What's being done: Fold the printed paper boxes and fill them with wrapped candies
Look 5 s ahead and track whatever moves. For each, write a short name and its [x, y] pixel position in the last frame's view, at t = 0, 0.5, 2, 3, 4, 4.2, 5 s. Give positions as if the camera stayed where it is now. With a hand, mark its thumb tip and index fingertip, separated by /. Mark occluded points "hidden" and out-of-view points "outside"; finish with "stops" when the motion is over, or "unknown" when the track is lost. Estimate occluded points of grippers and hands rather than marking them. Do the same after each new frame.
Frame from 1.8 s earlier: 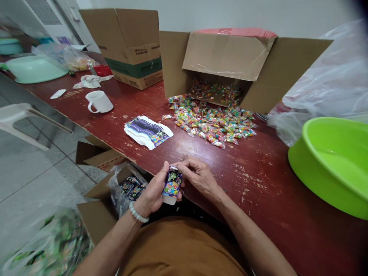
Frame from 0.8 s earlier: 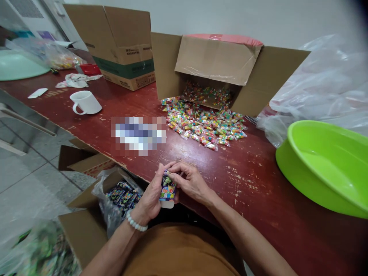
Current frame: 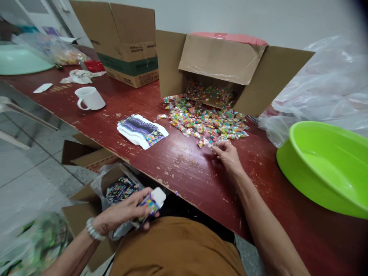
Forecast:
purple printed paper box: [149, 207] [169, 183] [164, 190] hidden hidden hidden hidden
purple printed paper box: [151, 135] [151, 135] [151, 135] [146, 135] [155, 177] [156, 172] [167, 178]
left hand: [155, 208]/[159, 203] [177, 190]/[177, 183] [161, 165]/[179, 166] [144, 150]/[142, 138] [161, 185]/[175, 180] [174, 177]/[172, 179] [168, 168]/[167, 163]
right hand: [211, 146]/[213, 146] [178, 177]/[175, 164] [167, 174]/[174, 177] [157, 137]/[166, 133] [166, 152]/[166, 154] [166, 159]/[165, 153] [173, 160]/[176, 165]

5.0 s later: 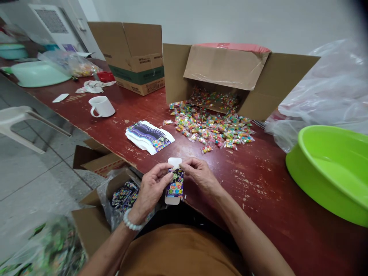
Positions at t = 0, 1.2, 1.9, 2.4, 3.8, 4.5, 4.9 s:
purple printed paper box: [175, 183] [170, 183] [150, 224] [164, 196] [160, 198] hidden hidden
colorful wrapped candy: hidden hidden [206, 147] [172, 181] hidden hidden hidden
left hand: [174, 174]/[173, 169] [167, 160]/[180, 164] [147, 229]/[151, 216] [175, 198]/[175, 185] [162, 173]/[175, 171] [137, 171]/[134, 161] [153, 150]/[151, 139]
right hand: [179, 165]/[182, 170] [174, 174]/[172, 177] [204, 150]/[205, 148] [176, 177]/[177, 170] [166, 183]/[168, 187] [162, 144]/[171, 140] [168, 139]/[171, 142]

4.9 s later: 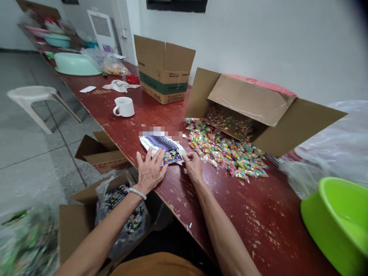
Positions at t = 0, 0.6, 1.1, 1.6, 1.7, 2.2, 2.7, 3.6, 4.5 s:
purple printed paper box: [169, 156] [176, 198] [185, 187] [184, 194] [183, 196] [182, 206] [182, 209] [177, 206] [157, 202]
left hand: [167, 163]/[167, 150] [191, 210]/[193, 210] [190, 194]/[182, 180] [188, 198]/[182, 175] [189, 199]/[184, 178] [188, 199]/[183, 191] [190, 199]/[181, 188] [181, 186]/[190, 186] [166, 202]/[162, 195]
right hand: [183, 155]/[185, 158] [193, 178]/[191, 175] [193, 183]/[193, 180] [195, 188]/[195, 180] [194, 189]/[192, 185] [195, 187]/[192, 187] [189, 191]/[191, 194] [188, 193]/[186, 198] [218, 170]/[214, 170]

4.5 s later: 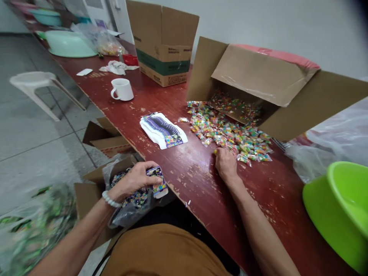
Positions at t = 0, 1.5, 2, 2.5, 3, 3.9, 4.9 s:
purple printed paper box: [157, 182] [170, 190] [172, 193] [171, 193] [169, 195] [165, 188] [158, 190]
left hand: [164, 181]/[161, 175] [172, 168]/[184, 182] [175, 170]/[186, 181] [176, 175]/[181, 178] [168, 168]/[182, 168] [166, 166]/[175, 169] [166, 184]/[169, 179]
right hand: [218, 153]/[214, 154] [184, 169]/[186, 164] [179, 173]/[178, 174] [174, 177]/[176, 176] [175, 180]/[176, 183] [161, 210]/[169, 166] [168, 182]/[166, 178]

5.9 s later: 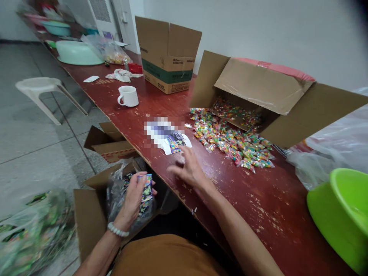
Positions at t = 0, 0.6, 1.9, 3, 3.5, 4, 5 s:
purple printed paper box: [175, 143] [175, 143] [190, 184] [184, 192] [185, 189] [183, 189] [153, 229]
left hand: [148, 175]/[147, 173] [173, 149]/[171, 134] [190, 184]/[180, 163] [181, 168]/[192, 187] [185, 169]/[194, 174] [183, 168]/[191, 168] [156, 230]/[161, 220]
right hand: [167, 170]/[176, 146] [189, 144]/[190, 145] [193, 176]/[196, 171] [187, 177]/[187, 177] [190, 174]/[190, 177] [189, 175]/[188, 178] [215, 155]/[211, 150]

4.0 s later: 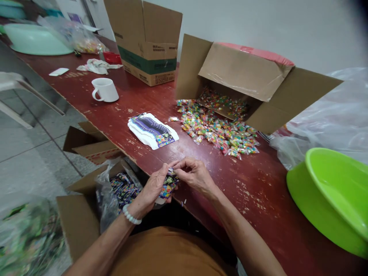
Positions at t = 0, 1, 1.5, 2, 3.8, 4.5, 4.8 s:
purple printed paper box: [167, 185] [140, 229] [162, 202] [164, 194] hidden hidden hidden
purple printed paper box: [162, 136] [162, 136] [162, 136] [162, 136] [162, 136] [161, 136] [164, 144]
left hand: [168, 163]/[178, 163] [143, 229]/[149, 218] [168, 204]/[171, 191] [172, 194]/[173, 181] unknown
right hand: [174, 170]/[174, 173] [202, 147]/[198, 142] [170, 182]/[169, 175] unknown

